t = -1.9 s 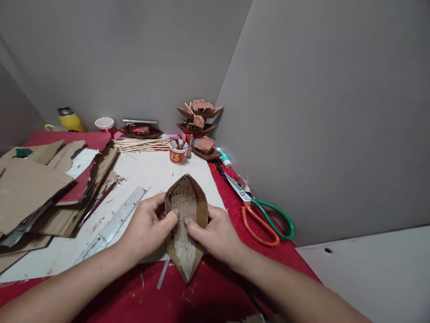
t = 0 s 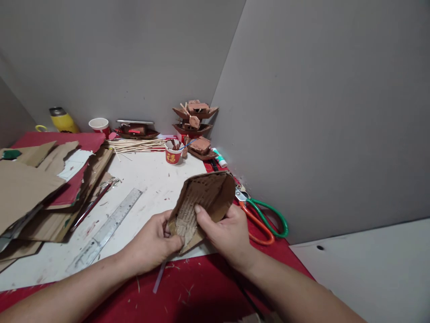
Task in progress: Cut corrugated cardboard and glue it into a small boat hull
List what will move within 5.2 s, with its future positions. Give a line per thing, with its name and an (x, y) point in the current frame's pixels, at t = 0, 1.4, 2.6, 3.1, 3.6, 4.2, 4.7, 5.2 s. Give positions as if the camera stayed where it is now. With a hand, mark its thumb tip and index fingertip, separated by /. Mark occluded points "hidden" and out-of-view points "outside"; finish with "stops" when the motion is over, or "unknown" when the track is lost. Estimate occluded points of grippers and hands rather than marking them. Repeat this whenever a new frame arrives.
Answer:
brown cardboard boat hull: (200, 210) (203, 205) (203, 197) (206, 196) (208, 197) (211, 195) (216, 198) (229, 229)
left hand: (186, 244)/(186, 231) (186, 239)/(186, 228) (177, 212)/(170, 223) (184, 239)/(184, 240) (184, 237)/(183, 239) (186, 235)/(183, 239) (182, 235)/(185, 237) (183, 233)/(187, 232)
right hand: (197, 207)/(198, 211) (188, 214)/(184, 211) (193, 207)/(191, 202) (194, 205)/(191, 203) (194, 204)/(191, 201) (195, 202)/(193, 200) (195, 204)/(191, 201) (193, 219)/(190, 211)

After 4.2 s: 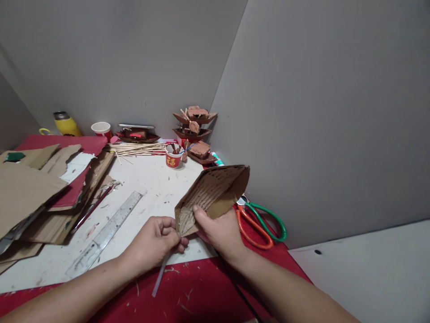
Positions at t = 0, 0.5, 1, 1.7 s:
brown cardboard boat hull: (210, 198) (215, 202) (228, 232) (195, 213)
left hand: (186, 238)/(183, 242) (182, 238)/(185, 240) (184, 235)/(187, 235) (169, 212)/(171, 198)
right hand: (196, 205)/(193, 203) (195, 207)/(191, 204) (193, 222)/(190, 214) (188, 222)/(182, 215)

